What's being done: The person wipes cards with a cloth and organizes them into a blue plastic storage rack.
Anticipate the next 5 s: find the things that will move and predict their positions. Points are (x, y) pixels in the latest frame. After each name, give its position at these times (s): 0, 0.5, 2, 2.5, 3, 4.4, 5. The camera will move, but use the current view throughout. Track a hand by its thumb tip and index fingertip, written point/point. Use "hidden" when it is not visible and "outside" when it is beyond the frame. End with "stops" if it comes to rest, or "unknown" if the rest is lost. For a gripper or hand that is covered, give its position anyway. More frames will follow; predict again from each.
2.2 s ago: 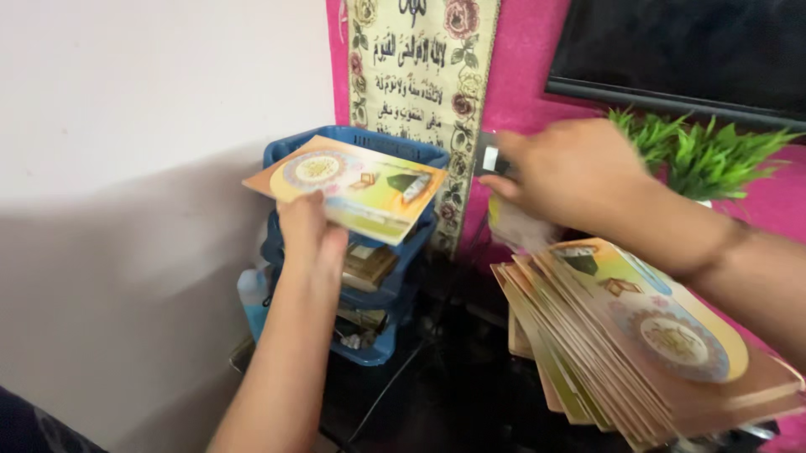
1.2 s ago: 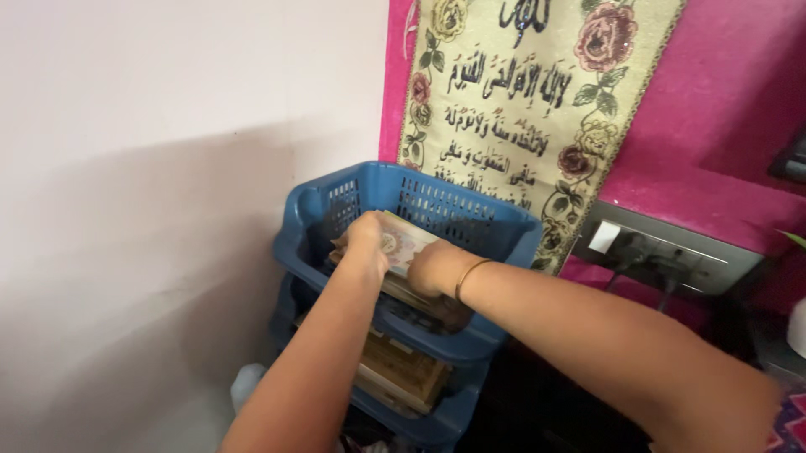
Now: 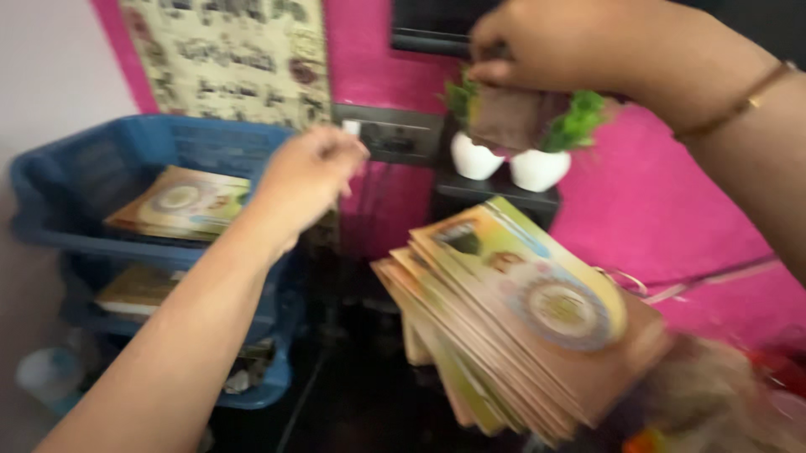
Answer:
multicolored wiping cloth: (514, 120) (691, 388) (303, 409) outside (252, 391) (306, 301) outside
peach and green illustrated booklet: (542, 292) (534, 288) (272, 398) (291, 413) (311, 413) (245, 404) (261, 388)
left hand: (355, 155)/(357, 154) (439, 228)/(410, 241) outside/(250, 422) outside/(245, 442) outside/(241, 441) outside/(205, 438) outside/(232, 430)
right hand: (479, 80)/(488, 70) (657, 370)/(611, 316) (324, 425)/(324, 358) outside (283, 438)/(247, 405) (330, 341)/(309, 300) (319, 416)/(312, 394)

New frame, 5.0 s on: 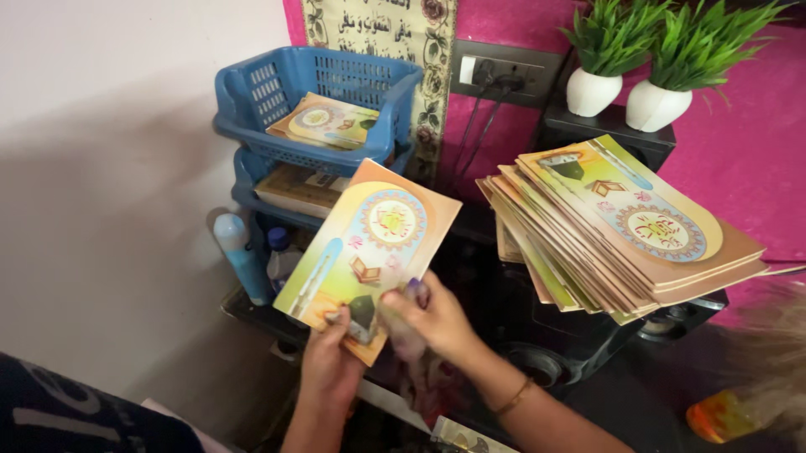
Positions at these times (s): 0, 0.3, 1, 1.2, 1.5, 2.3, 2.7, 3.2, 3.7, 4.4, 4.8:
multicolored wiping cloth: (413, 346) (422, 340) (397, 237) (348, 273) (387, 263) (451, 261) (424, 244) (469, 277) (476, 245) (579, 122) (571, 194)
peach and green illustrated booklet: (369, 258) (413, 231) (409, 317) (417, 320) (376, 264) (358, 277) (382, 290) (342, 266) (376, 286) (379, 284) (385, 290)
left hand: (343, 308)/(344, 285) (366, 296)/(327, 270) (383, 312)/(392, 282) (388, 329)/(398, 298) (362, 297)/(367, 269) (340, 292)/(344, 265) (356, 289)/(359, 262) (320, 274)/(317, 251) (359, 291)/(363, 280) (366, 297)/(366, 284) (372, 294)/(371, 280)
right hand: (410, 291)/(405, 276) (411, 295)/(419, 267) (385, 272)/(383, 228) (378, 309)/(343, 281) (391, 307)/(369, 280) (462, 277)/(456, 251) (440, 273)/(426, 235) (480, 312)/(450, 274) (458, 249)/(436, 230) (493, 219)/(514, 194) (504, 226)/(508, 199)

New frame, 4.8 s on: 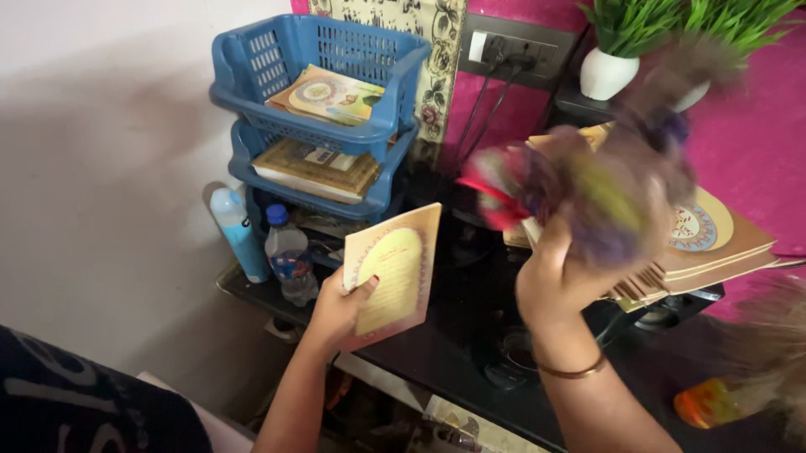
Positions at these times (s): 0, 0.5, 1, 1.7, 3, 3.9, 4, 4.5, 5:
multicolored wiping cloth: (592, 182) (471, 204) (433, 211) (465, 207) (444, 315) (398, 260) (381, 297) (388, 238) (428, 256)
peach and green illustrated booklet: (389, 276) (400, 277) (413, 299) (383, 258) (385, 252) (395, 260) (387, 253) (418, 320) (359, 270)
left hand: (376, 279)/(375, 265) (385, 275)/(386, 259) (412, 280)/(414, 263) (369, 272)/(366, 249) (377, 264)/(385, 247) (379, 286)/(386, 252) (373, 287)/(380, 258) (409, 319)/(417, 299) (343, 295)/(343, 261)
right hand: (519, 213)/(526, 185) (483, 238)/(479, 218) (418, 253)/(421, 226) (467, 200)/(464, 197) (437, 308)/(445, 291) (415, 318)/(391, 279) (403, 361)/(392, 318) (423, 231)/(418, 208) (452, 263)/(442, 245)

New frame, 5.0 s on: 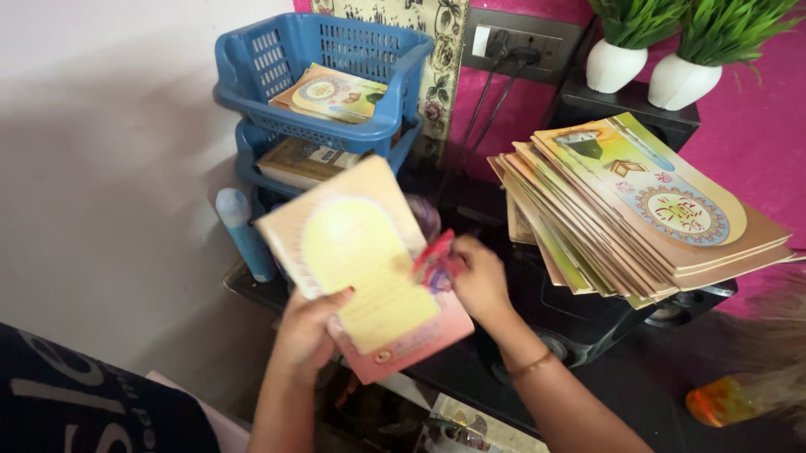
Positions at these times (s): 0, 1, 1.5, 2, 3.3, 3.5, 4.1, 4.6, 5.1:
multicolored wiping cloth: (435, 255) (434, 277) (379, 339) (395, 349) (460, 302) (422, 304) (484, 269) (462, 337) (419, 247)
peach and green illustrated booklet: (365, 269) (422, 321) (420, 304) (403, 298) (368, 268) (417, 256) (417, 297) (377, 273) (411, 291)
left hand: (349, 294)/(349, 261) (388, 290)/(396, 268) (374, 274)/(395, 277) (355, 272)/(378, 257) (331, 258)/(340, 233) (385, 264)/(403, 240) (394, 283)/(404, 264) (353, 273)/(353, 250) (410, 312)/(417, 274)
right hand: (458, 262)/(448, 244) (450, 267)/(443, 250) (394, 368)/(400, 346) (408, 370)/(397, 351) (471, 324)/(463, 310) (409, 333)/(429, 305) (478, 263)/(467, 262) (478, 364)/(476, 349) (414, 296)/(411, 256)

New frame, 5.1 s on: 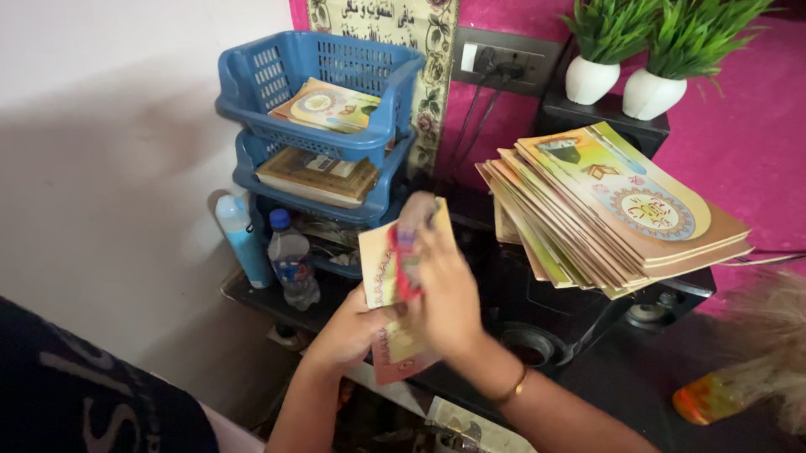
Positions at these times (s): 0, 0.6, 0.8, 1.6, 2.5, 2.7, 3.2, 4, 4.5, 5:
multicolored wiping cloth: (411, 245) (391, 339) (462, 243) (493, 90) (359, 99) (366, 120) (369, 146) (622, 48) (782, 242) (771, 254)
peach and green illustrated booklet: (403, 289) (370, 243) (357, 254) (389, 119) (315, 76) (323, 94) (330, 111) (342, 102) stops
left hand: (402, 309)/(410, 273) (357, 270)/(351, 238) (349, 272)/(345, 237) (315, 109)/(356, 85) (319, 89)/(317, 88) (332, 106)/(331, 106) (319, 98)/(312, 116) (536, 41)/(537, 12) (632, 269)/(679, 211) (600, 258)/(632, 222)
right hand: (405, 293)/(403, 254) (411, 344)/(393, 327) (463, 278)/(460, 255) (516, 121)/(499, 89) (353, 102)/(363, 85) (353, 115)/(357, 106) (354, 146)/(362, 135) (592, 56)/(602, 50) (767, 281)/(748, 238) (744, 280)/(766, 255)

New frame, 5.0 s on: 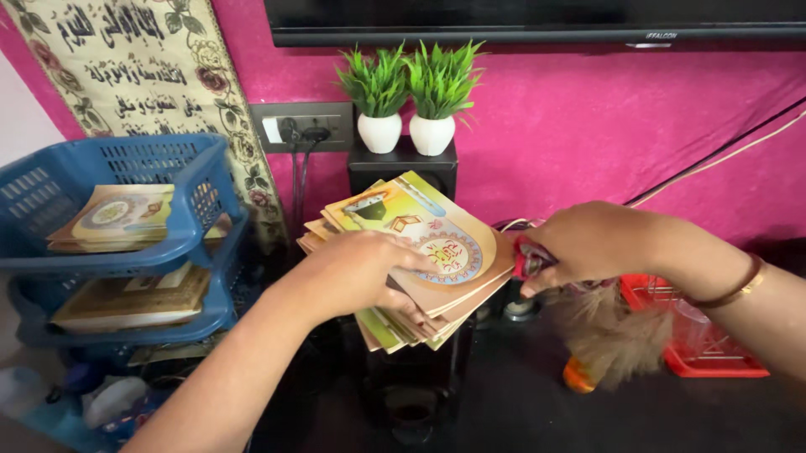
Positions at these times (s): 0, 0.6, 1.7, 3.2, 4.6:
multicolored wiping cloth: (539, 264) (536, 278) (301, 434) (240, 423) (229, 340)
peach and green illustrated booklet: (426, 243) (424, 240) (227, 351) (233, 390) (282, 401)
left hand: (413, 317)/(431, 270) (415, 285)/(445, 262) (187, 341)/(230, 319) (215, 434)/(212, 371) (249, 439)/(248, 363)
right hand: (527, 295)/(539, 263) (543, 320)/(507, 256) (299, 404)/(302, 390) (288, 434)/(256, 432) (239, 378)/(227, 345)

